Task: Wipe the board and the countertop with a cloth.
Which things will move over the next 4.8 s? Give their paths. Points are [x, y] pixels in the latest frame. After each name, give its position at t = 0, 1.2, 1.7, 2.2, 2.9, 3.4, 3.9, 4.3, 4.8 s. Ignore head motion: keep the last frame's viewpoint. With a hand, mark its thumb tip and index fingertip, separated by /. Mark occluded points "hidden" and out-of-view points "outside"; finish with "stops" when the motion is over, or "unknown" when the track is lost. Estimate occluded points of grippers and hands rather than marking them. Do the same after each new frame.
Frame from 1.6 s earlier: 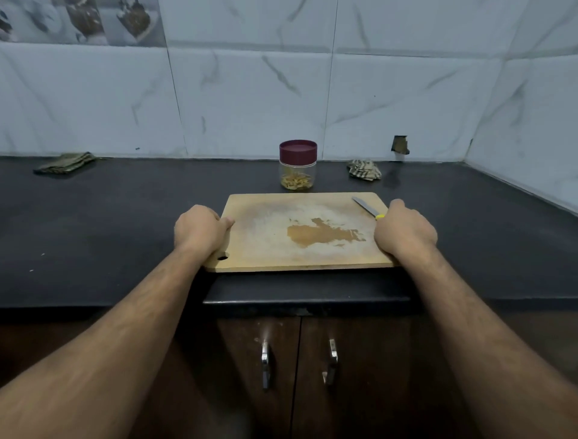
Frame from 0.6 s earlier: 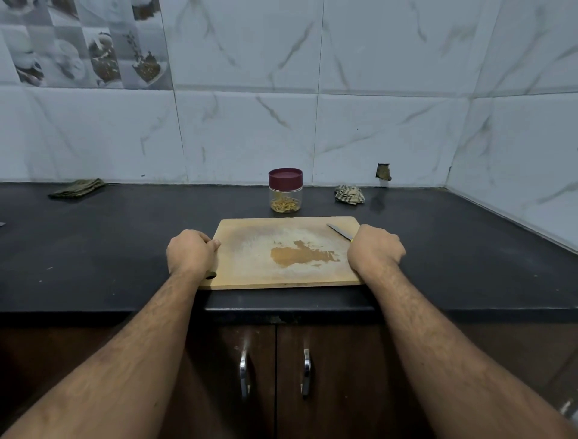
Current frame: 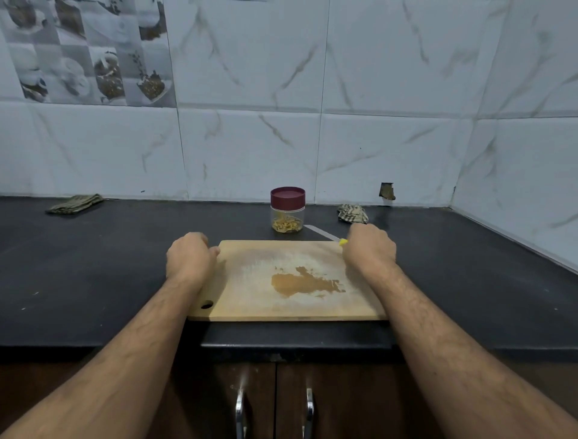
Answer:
small yellow-handled knife: [337, 239] [287, 189] [292, 190] stops
black-and-white checkered cloth: [352, 214] [352, 214] [352, 214] [351, 211] [353, 232] [305, 247] [248, 292] [232, 287] [232, 279]
left hand: [215, 245]/[207, 247] [265, 187]/[268, 194] [346, 213]/[348, 216] [343, 213]/[342, 214] [350, 226]/[352, 231] [294, 245]/[298, 250] [200, 271]/[210, 268] [206, 283]/[217, 284] [206, 288]/[216, 275]
right hand: [356, 243]/[353, 241] [298, 179]/[302, 170] [370, 213]/[372, 204] [354, 219]/[350, 213] [360, 239]/[360, 229] [303, 238]/[308, 236] [247, 272]/[260, 257] [238, 281]/[246, 277] [233, 272]/[233, 261]

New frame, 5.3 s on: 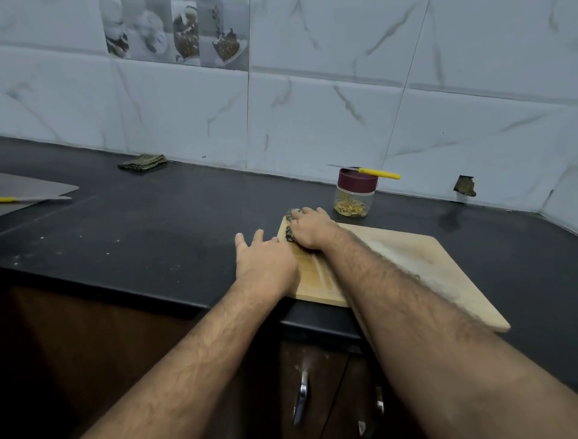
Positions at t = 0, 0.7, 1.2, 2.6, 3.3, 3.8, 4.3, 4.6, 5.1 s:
black-and-white checkered cloth: [292, 226] [333, 231] [337, 235] [330, 281] [366, 275] [348, 250] [402, 226] [352, 227] [412, 237]
left hand: [278, 256]/[280, 250] [279, 252]/[279, 239] [288, 249]/[297, 246] [285, 253]/[289, 253] [307, 239]/[311, 244] [327, 252]/[326, 238] [325, 247]/[323, 239] stops
right hand: [294, 227]/[294, 222] [336, 226]/[336, 221] [333, 232]/[333, 237] [333, 283]/[317, 270] [363, 262]/[352, 262] [353, 250]/[343, 234] [409, 231]/[403, 230] [361, 234]/[348, 226] [422, 245]/[407, 237]

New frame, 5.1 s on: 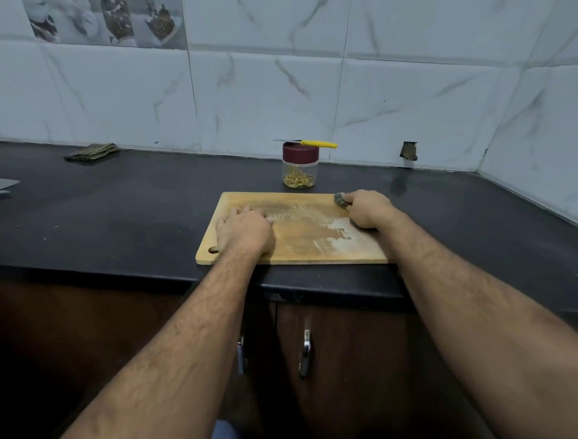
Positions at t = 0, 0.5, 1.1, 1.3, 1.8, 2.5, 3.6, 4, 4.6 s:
black-and-white checkered cloth: [342, 200] [302, 252] [361, 221] [363, 237] [357, 221] [355, 218] [339, 239] [351, 245] [347, 204]
left hand: [264, 214]/[262, 213] [268, 212]/[266, 209] [266, 223]/[257, 211] [266, 224]/[258, 211] [268, 215]/[266, 210] [268, 215]/[267, 211] [299, 207]/[295, 206] [295, 201]/[290, 202] [297, 204]/[293, 200]
right hand: [355, 207]/[344, 202] [317, 253]/[295, 235] [376, 222]/[358, 213] [376, 239]/[360, 230] [367, 213]/[348, 211] [373, 218]/[348, 211] [337, 209]/[357, 222] [328, 223]/[359, 222] [356, 208]/[356, 201]

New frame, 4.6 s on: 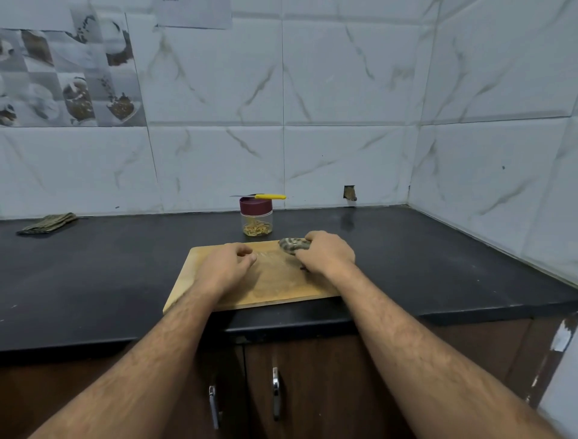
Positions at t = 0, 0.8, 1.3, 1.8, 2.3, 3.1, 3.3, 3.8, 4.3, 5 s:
wooden cutting board: [264, 273] [259, 271] [264, 272] [244, 270] [147, 250] [99, 258] [94, 259] stops
black-and-white checkered cloth: [295, 247] [325, 253] [324, 258] [310, 254] [216, 235] [168, 240] [174, 238] [222, 249] [193, 294] [174, 292]
left hand: [253, 253]/[250, 249] [203, 251]/[190, 263] [202, 259]/[184, 269] [177, 258]/[163, 268] [77, 240]/[56, 247] [36, 257]/[19, 264] [40, 254]/[27, 257] [157, 241]/[146, 238] [155, 263]/[158, 261] [145, 268]/[147, 275]
right hand: [302, 249]/[303, 244] [324, 242]/[327, 248] [312, 244]/[324, 254] [299, 248]/[303, 251] [209, 231]/[209, 229] [156, 232]/[160, 237] [156, 225]/[168, 232] [211, 237]/[219, 245] [189, 278]/[205, 269] [168, 295]/[183, 280]

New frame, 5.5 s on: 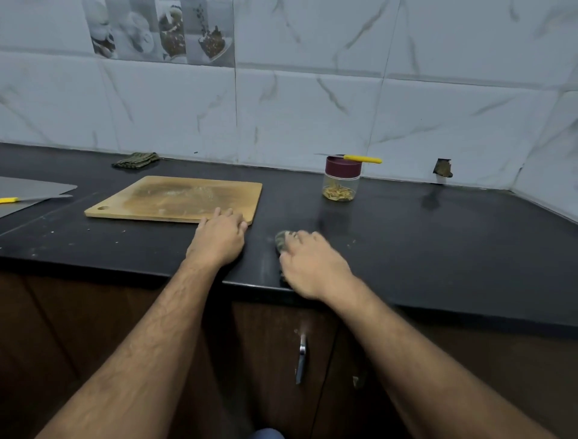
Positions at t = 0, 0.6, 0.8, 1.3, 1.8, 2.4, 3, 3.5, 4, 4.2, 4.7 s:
black-and-white checkered cloth: [284, 245] [337, 257] [354, 229] [369, 239] [402, 250] [466, 274] [362, 243] [276, 213] [355, 217] [371, 220] [275, 198]
left hand: [239, 220]/[239, 227] [250, 222]/[249, 217] [276, 224]/[273, 213] [320, 226]/[314, 213] [363, 242]/[339, 224] [384, 255]/[347, 233] [359, 238]/[336, 226] [266, 198]/[261, 215] [271, 205]/[263, 214] [284, 201]/[277, 205] [266, 192]/[260, 202]
right hand: [289, 249]/[289, 246] [344, 260]/[341, 253] [355, 239]/[356, 237] [373, 248]/[371, 242] [410, 256]/[405, 245] [479, 279]/[467, 261] [363, 250]/[362, 239] [273, 225]/[273, 215] [357, 218]/[359, 211] [379, 227]/[375, 225] [281, 202]/[272, 200]

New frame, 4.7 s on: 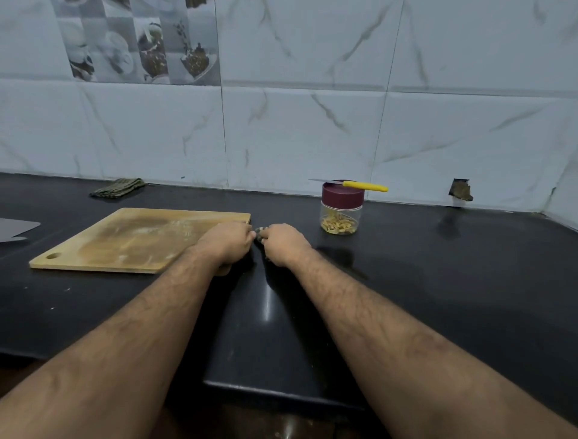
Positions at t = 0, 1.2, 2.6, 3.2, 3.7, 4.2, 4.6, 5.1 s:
black-and-white checkered cloth: [261, 234] [325, 228] [411, 250] [407, 243] [449, 262] [387, 253] [382, 224] [472, 248]
left hand: [250, 229]/[244, 240] [275, 232]/[268, 239] [334, 246]/[325, 249] [359, 241]/[341, 245] [385, 251]/[362, 255] [374, 247]/[356, 246] [378, 233]/[359, 245] [407, 249]/[385, 250]
right hand: [268, 240]/[258, 237] [327, 236]/[329, 226] [428, 261]/[416, 252] [415, 253]/[411, 243] [474, 282]/[451, 260] [397, 264]/[388, 246] [391, 234]/[384, 222] [484, 259]/[480, 252]

